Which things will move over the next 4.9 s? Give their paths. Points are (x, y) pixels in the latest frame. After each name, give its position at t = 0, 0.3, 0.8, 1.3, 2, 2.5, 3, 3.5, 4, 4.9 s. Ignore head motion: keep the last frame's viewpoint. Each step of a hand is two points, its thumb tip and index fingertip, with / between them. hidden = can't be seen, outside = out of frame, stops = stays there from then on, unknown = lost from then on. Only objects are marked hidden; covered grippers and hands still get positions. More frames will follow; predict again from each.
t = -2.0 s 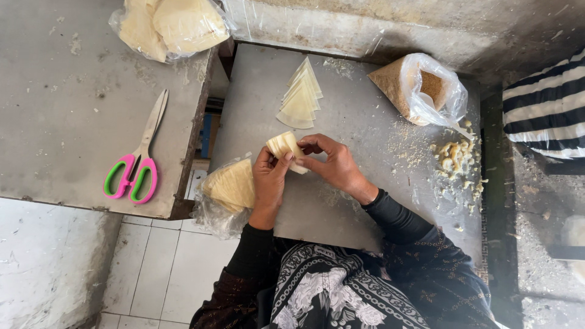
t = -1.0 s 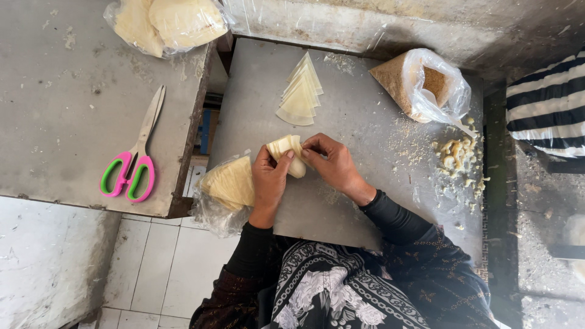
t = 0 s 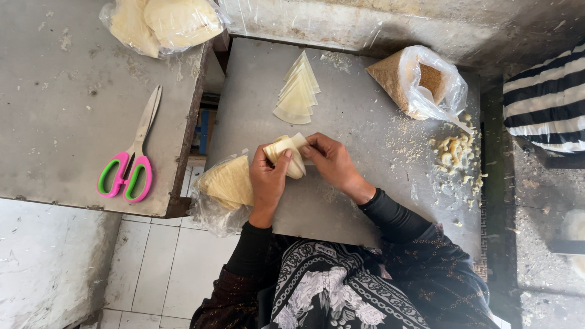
stack of triangular pastry wrappers: (285, 155) (281, 152) (271, 152) (270, 151) (271, 150) (272, 150) (276, 150) (278, 152) (267, 149) (267, 150)
thin triangular pastry wrapper: (299, 143) (312, 122) (298, 100) (292, 100) (291, 99) (291, 101) (291, 109) (291, 109) hidden hidden
thin triangular pastry wrapper: hidden hidden hidden hidden hidden hidden hidden (298, 140) (290, 110) (289, 111)
left hand: (288, 152)/(283, 147) (277, 151)/(272, 148) (267, 151)/(261, 149) (266, 151)/(260, 149) (268, 152)/(261, 149) (269, 153)/(263, 149) (276, 151)/(272, 147) (275, 151)/(273, 151) (262, 146)/(259, 145) (262, 148)/(259, 146)
right hand: (303, 149)/(300, 146) (326, 121)/(323, 120) (316, 80)/(318, 80) (301, 111)/(300, 108) (294, 123)/(288, 113) (294, 125)/(287, 116) (290, 160)/(287, 136) (303, 136)/(299, 131) (303, 98)/(302, 91) (289, 137)/(283, 123)

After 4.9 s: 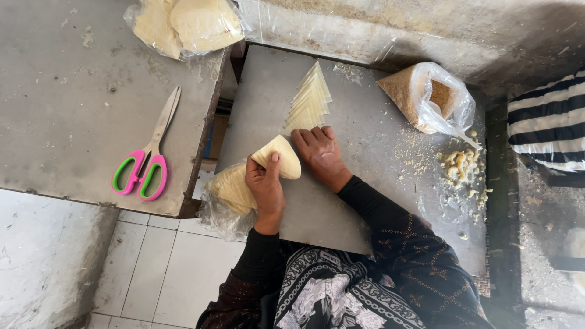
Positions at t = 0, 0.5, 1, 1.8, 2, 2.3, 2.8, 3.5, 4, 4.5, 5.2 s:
stack of triangular pastry wrappers: (279, 156) (285, 154) (286, 153) (288, 155) (288, 155) (289, 155) (287, 156) (290, 157) (297, 155) (299, 160) (301, 165)
left hand: (274, 154)/(271, 152) (281, 154)/(280, 153) (282, 154)/(286, 153) (284, 155)/(287, 155) (284, 155)/(286, 157) (286, 156)/(287, 158) (292, 157)/(289, 154) (291, 157)/(290, 153) (298, 162)/(298, 155) (299, 162)/(300, 160) (305, 162)/(300, 160)
right hand: (300, 145)/(296, 131) (314, 125)/(312, 116) (298, 163)/(300, 146) (297, 169)/(299, 149) (296, 175)/(299, 149) (297, 172)/(300, 148) (301, 166)/(299, 154) (307, 165)/(303, 157) (313, 159)/(310, 152) (309, 164)/(311, 154) (315, 160)/(312, 155)

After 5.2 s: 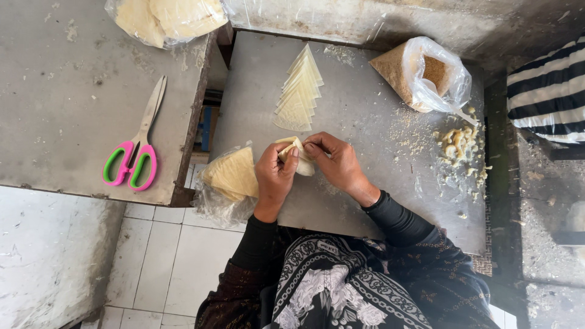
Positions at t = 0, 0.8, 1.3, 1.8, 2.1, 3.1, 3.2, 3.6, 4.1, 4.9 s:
stack of triangular pastry wrappers: (293, 153) (294, 156) (289, 157) (271, 154) (273, 155) stops
thin triangular pastry wrapper: hidden (308, 151) (318, 127) (293, 109) (288, 110) (288, 113) (287, 113) (292, 121) stops
left hand: (297, 150)/(292, 148) (288, 148)/(288, 150) (270, 146)/(274, 143) (252, 146)/(257, 142) (254, 147)/(257, 143) (260, 149)/(262, 146) stops
right hand: (307, 147)/(304, 142) (311, 150)/(308, 141) (329, 120)/(325, 118) (310, 94)/(309, 91) (294, 121)/(293, 116) (286, 137)/(283, 125) (286, 137)/(283, 125) (316, 105)/(311, 100) (327, 138)/(311, 130) (322, 137)/(312, 126)

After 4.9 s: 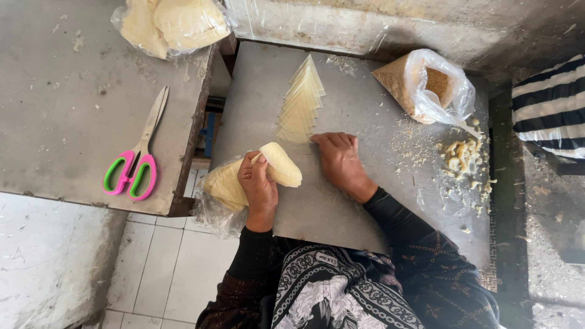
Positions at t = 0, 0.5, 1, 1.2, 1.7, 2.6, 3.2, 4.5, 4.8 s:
stack of triangular pastry wrappers: (280, 164) (286, 157) (290, 158) (289, 159) (292, 166) (270, 164) (273, 166) stops
thin triangular pastry wrapper: hidden hidden hidden (307, 162) (305, 153) (311, 114) (295, 128) (290, 126) (289, 128)
left hand: (262, 157)/(265, 155) (290, 160)/(288, 159) (303, 164)/(295, 161) (300, 164)/(293, 161) (289, 163)/(286, 163) (252, 160)/(254, 160) (254, 162)/(255, 162) (258, 164)/(260, 164) (257, 164)/(259, 164)
right hand: (324, 148)/(314, 136) (295, 172)/(300, 151) (308, 159)/(307, 158) (314, 151)/(312, 155) (309, 156)/(305, 150) (332, 100)/(332, 97) (293, 154)/(287, 142) (285, 153)/(281, 137) (282, 158)/(279, 143)

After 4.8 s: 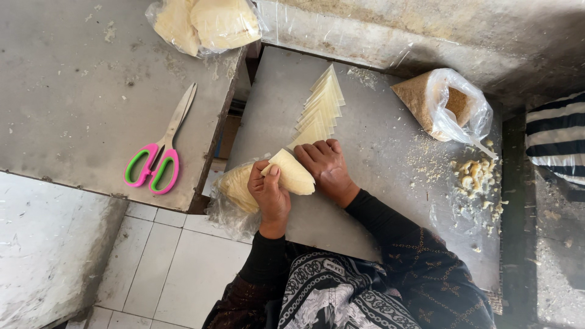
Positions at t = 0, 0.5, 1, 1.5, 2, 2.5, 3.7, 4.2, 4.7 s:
stack of triangular pastry wrappers: (291, 172) (291, 171) (291, 172) (297, 167) (299, 169) (303, 169) (288, 165) (279, 165) (281, 169)
thin triangular pastry wrapper: hidden hidden hidden hidden hidden hidden (340, 145) (308, 144) (309, 147)
left hand: (274, 168)/(275, 168) (274, 168)/(275, 168) (276, 166)/(277, 167) (286, 163)/(289, 161) (304, 167)/(298, 160) (310, 170)/(305, 163) (275, 160)/(277, 155) (266, 161)/(266, 157) (268, 165)/(268, 162)
right hand: (299, 163)/(297, 149) (296, 169)/(295, 152) (300, 164)/(300, 151) (307, 177)/(307, 159) (313, 175)/(311, 164) (323, 166)/(319, 163) (351, 137)/(348, 133) (318, 152)/(312, 143) (307, 174)/(300, 158)

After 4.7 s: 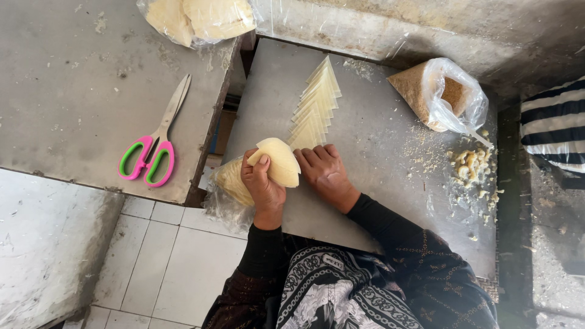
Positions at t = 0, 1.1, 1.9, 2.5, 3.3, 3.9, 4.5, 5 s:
stack of triangular pastry wrappers: (277, 161) (299, 164) (279, 158) (280, 160) (279, 159) (276, 160) (274, 160) (281, 159)
thin triangular pastry wrapper: hidden (308, 143) (322, 135) (321, 140) (335, 129) (305, 140) stops
left hand: (264, 157)/(264, 154) (295, 158)/(294, 153) (266, 154)/(265, 154) (268, 155)/(267, 153) (265, 154)/(266, 155) (262, 156)/(263, 157) (260, 157)/(260, 156) (270, 155)/(269, 154)
right hand: (303, 166)/(296, 149) (312, 156)/(306, 147) (335, 133)/(332, 128) (339, 141)/(326, 131) (347, 129)/(346, 127) (311, 161)/(305, 148) (304, 169)/(299, 157) (307, 162)/(303, 153)

